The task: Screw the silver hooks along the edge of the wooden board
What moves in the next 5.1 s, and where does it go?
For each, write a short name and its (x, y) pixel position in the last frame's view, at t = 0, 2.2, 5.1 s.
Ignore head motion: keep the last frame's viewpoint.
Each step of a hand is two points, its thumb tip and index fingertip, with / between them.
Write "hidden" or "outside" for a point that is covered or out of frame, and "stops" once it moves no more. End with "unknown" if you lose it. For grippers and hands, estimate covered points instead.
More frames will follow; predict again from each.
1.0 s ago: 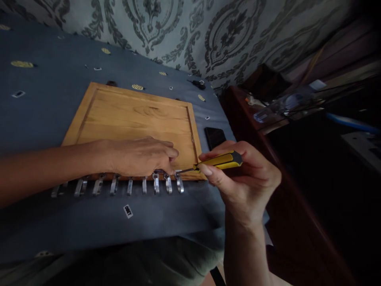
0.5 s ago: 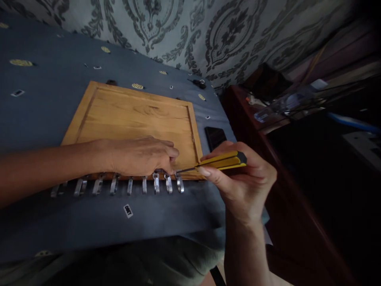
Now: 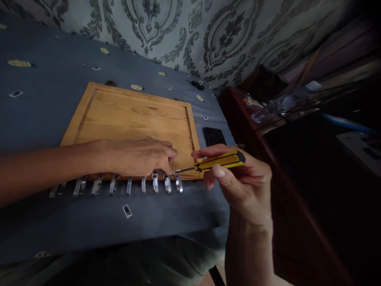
yellow and black screwdriver: (214, 164) (230, 171) (269, 171)
right hand: (207, 164)/(203, 153) (219, 161)/(211, 162) unknown

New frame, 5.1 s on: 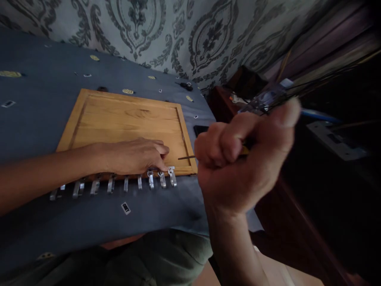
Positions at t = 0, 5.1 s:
yellow and black screwdriver: (229, 153) outside

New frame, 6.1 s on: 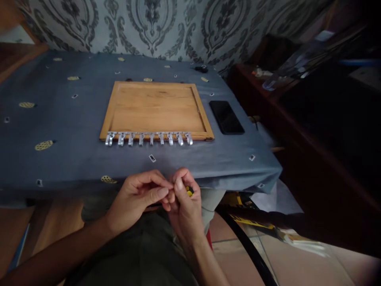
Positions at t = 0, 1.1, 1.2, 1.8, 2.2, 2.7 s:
yellow and black screwdriver: (188, 191) (327, 267) (306, 261) hidden hidden hidden
left hand: (173, 187)/(174, 189) (148, 160)/(154, 163) (148, 161)/(154, 162) (146, 158)/(157, 158) (145, 162)/(155, 161) (146, 155)/(149, 156)
right hand: (178, 174)/(175, 185) (299, 226)/(289, 238) (283, 224)/(276, 235) (205, 187)/(207, 190) (197, 189)/(198, 190) (221, 248)/(218, 256)

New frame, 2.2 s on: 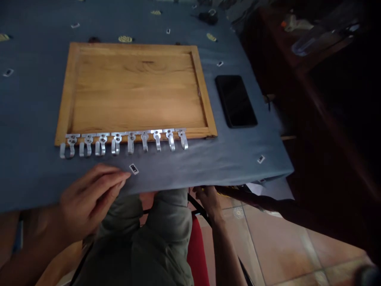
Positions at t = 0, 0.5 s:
left hand: (120, 181)/(133, 180) (120, 170)/(125, 170)
right hand: (191, 182)/(192, 181) (211, 241)/(207, 244)

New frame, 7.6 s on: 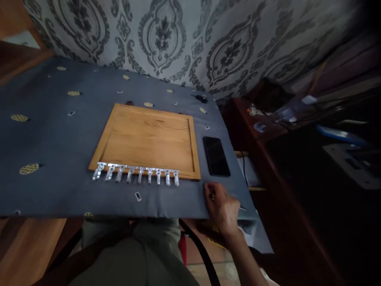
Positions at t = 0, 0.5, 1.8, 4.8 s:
yellow and black screwdriver: (221, 199) (214, 208) (220, 170) (238, 164)
right hand: (206, 187)/(205, 190) (198, 195)/(194, 198) (216, 150)/(207, 164) (234, 148)/(218, 168)

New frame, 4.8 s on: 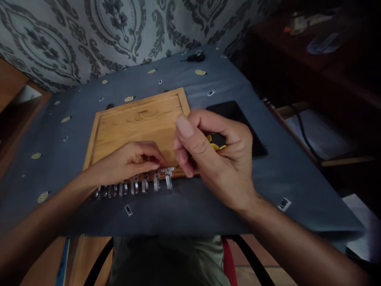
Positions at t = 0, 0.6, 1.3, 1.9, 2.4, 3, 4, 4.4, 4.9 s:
yellow and black screwdriver: (210, 145) (194, 155) (183, 178) (190, 150) (192, 149) (187, 161) (179, 160) (150, 158) (115, 166)
left hand: (161, 162)/(164, 167) (162, 190)/(157, 175) (86, 195)/(85, 183) (59, 208)/(63, 199) unknown
right hand: (164, 113)/(184, 161) (163, 113)/(184, 160) (147, 132)/(171, 155) (181, 98)/(182, 122) (177, 96)/(179, 128) (157, 113)/(176, 147) (158, 114)/(176, 149) (136, 105)/(162, 152) (103, 127)/(123, 162)

